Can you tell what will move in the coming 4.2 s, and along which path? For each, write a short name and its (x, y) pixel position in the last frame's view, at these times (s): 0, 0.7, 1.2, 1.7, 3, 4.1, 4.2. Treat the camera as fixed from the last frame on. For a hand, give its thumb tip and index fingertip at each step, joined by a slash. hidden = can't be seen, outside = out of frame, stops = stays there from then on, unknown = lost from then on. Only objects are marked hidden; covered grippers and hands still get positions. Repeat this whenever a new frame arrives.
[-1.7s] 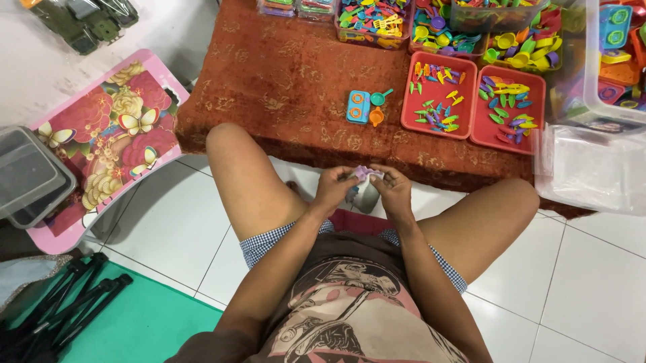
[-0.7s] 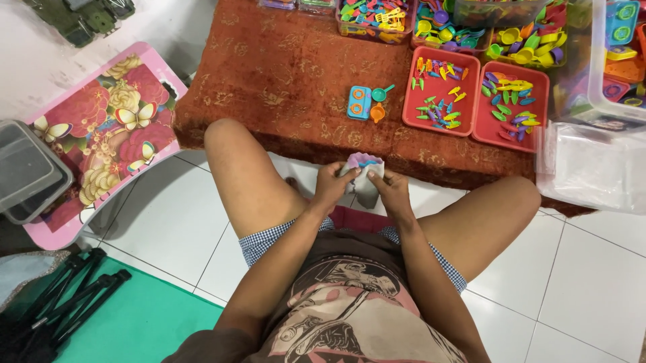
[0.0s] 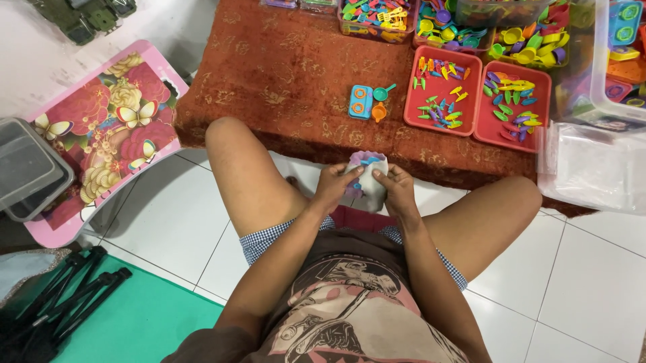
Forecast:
left hand: (363, 168)/(359, 168) (358, 163)/(354, 163) (363, 173)/(357, 162) (351, 160)/(354, 159) (365, 170)/(358, 169) (362, 174)/(355, 167) (363, 175)/(355, 169)

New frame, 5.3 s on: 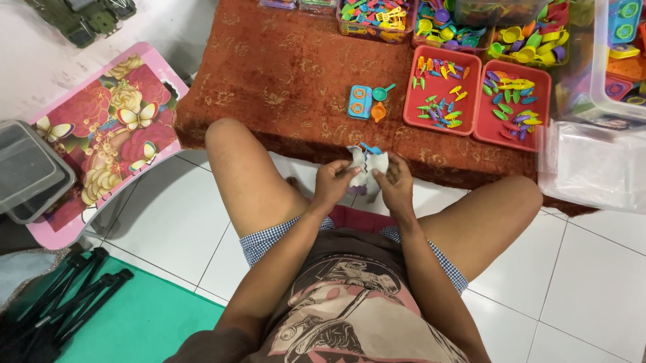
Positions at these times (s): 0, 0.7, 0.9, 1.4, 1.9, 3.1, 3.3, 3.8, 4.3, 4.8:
purple and grey cloth: (366, 170) (355, 159) (355, 164) (358, 159) (362, 169) (359, 161) (358, 162) (357, 165) stops
blue toy utensils: (370, 151) (378, 179) (389, 155) (382, 100) stops
left hand: (359, 170)/(354, 166) (343, 158)/(347, 158) (335, 154)/(341, 156) (352, 155)/(355, 152) (349, 153)/(361, 157) (352, 159)/(360, 159) stops
right hand: (373, 172)/(384, 155) (386, 166)/(388, 157) (402, 142)/(405, 136) (390, 97)/(393, 85) (508, 95)/(510, 88) (371, 174)/(367, 166) (357, 179)/(353, 172) (362, 175)/(361, 170) (364, 175)/(361, 172) (362, 178)/(357, 175)

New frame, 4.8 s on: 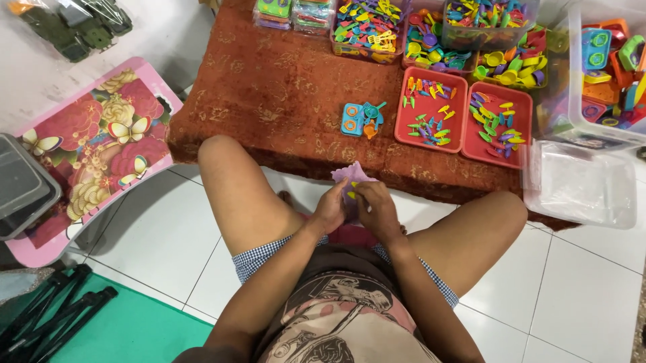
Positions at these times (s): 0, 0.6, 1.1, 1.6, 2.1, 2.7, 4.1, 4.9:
left hand: (349, 177)/(357, 178) (343, 180)/(348, 180) (344, 180)/(351, 181) (360, 182)/(352, 196) (355, 183)/(352, 186) (349, 180)/(357, 181) (353, 186)/(356, 190) (349, 182)/(353, 192)
right hand: (356, 196)/(352, 192) (364, 193)/(361, 192) (373, 185)/(381, 180) (355, 198)/(354, 193) (359, 197)/(357, 193) (353, 198)/(355, 195) (357, 195)/(353, 192) (364, 197)/(358, 197)

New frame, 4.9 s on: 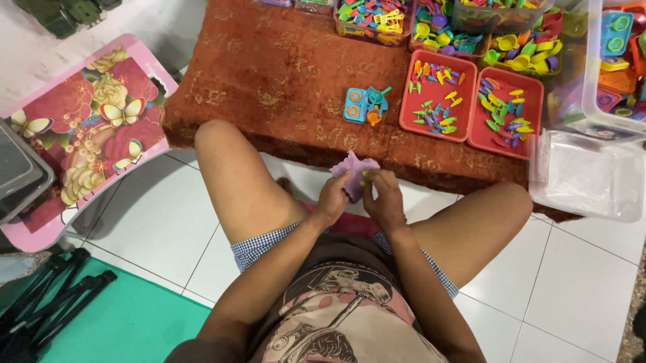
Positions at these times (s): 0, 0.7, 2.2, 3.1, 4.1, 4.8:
yellow toy utensil pair: (363, 178) (365, 177) (357, 178) (363, 124) stops
green toy utensil pair: hidden hidden hidden hidden (362, 165) (351, 173)
left hand: (352, 168)/(355, 179) (352, 167)/(351, 176) (355, 170)/(361, 181) (339, 160)/(348, 160) (341, 160)/(351, 160) (343, 166)/(350, 167)
right hand: (367, 184)/(361, 184) (367, 182)/(362, 185) (363, 186)/(358, 184) (408, 95)/(408, 90) (365, 167)/(364, 161) (353, 180)/(349, 177)

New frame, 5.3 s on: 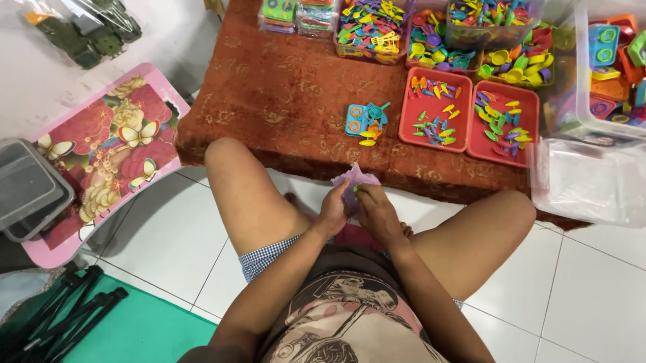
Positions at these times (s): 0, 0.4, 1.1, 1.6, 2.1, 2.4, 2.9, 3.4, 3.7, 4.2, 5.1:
purple and grey cloth: (351, 186) (353, 187) (353, 188) (353, 185) (353, 186) (352, 187) (354, 186) (352, 185) (351, 185) (355, 188) (320, 131)
green toy utensil pair: (356, 189) (365, 186) (367, 189) (365, 190) (362, 192) (361, 193) (360, 193) (359, 194) hidden hidden (385, 116)
left hand: (350, 174)/(355, 176) (350, 176)/(357, 177) (349, 176)/(359, 178) (348, 177)/(356, 178) (347, 178)/(358, 180) (349, 176)/(356, 178) (349, 177)/(356, 179) (348, 175)/(352, 175) (349, 175)/(354, 176) (348, 179)/(358, 180) (298, 117)/(296, 113)
right hand: (361, 196)/(356, 194) (367, 191)/(362, 188) (368, 191)/(362, 183) (361, 199)/(355, 191) (365, 195)/(360, 188) (364, 196)/(357, 189) (362, 199)/(356, 192) (362, 195)/(356, 189) (360, 198)/(353, 191) (368, 185)/(368, 178) (519, 142)/(529, 135)

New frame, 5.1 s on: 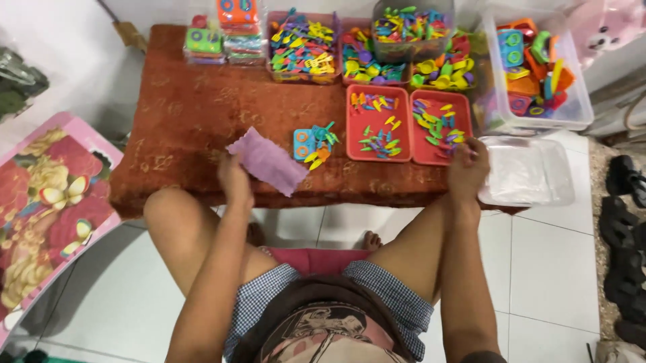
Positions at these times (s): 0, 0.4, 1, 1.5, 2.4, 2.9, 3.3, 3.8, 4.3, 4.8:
clear plastic bag: hidden (500, 166) (507, 167) (313, 217) (296, 207) (280, 198) (275, 201) (281, 202) (308, 210) (332, 224)
blue toy stove: (304, 144) (304, 144) (304, 144) (304, 144) (304, 144) (295, 144) (299, 147) (307, 163) (321, 212) (346, 223)
left hand: (241, 152)/(239, 148) (252, 170)/(224, 163) (262, 177)/(238, 163) (315, 213)/(312, 205) (303, 208)/(290, 185) (268, 190)/(276, 180) (271, 193)/(276, 183) (272, 198)/(267, 181) (321, 225)/(285, 187) (333, 237)/(337, 223)
right hand: (457, 148)/(464, 140) (490, 172)/(495, 173) (533, 174)/(537, 167) (340, 192)/(327, 203) (297, 190)/(297, 191) (299, 147)/(296, 129) (298, 147)/(299, 127) (299, 177)/(304, 162) (331, 211)/(331, 212) (358, 219)/(355, 216)

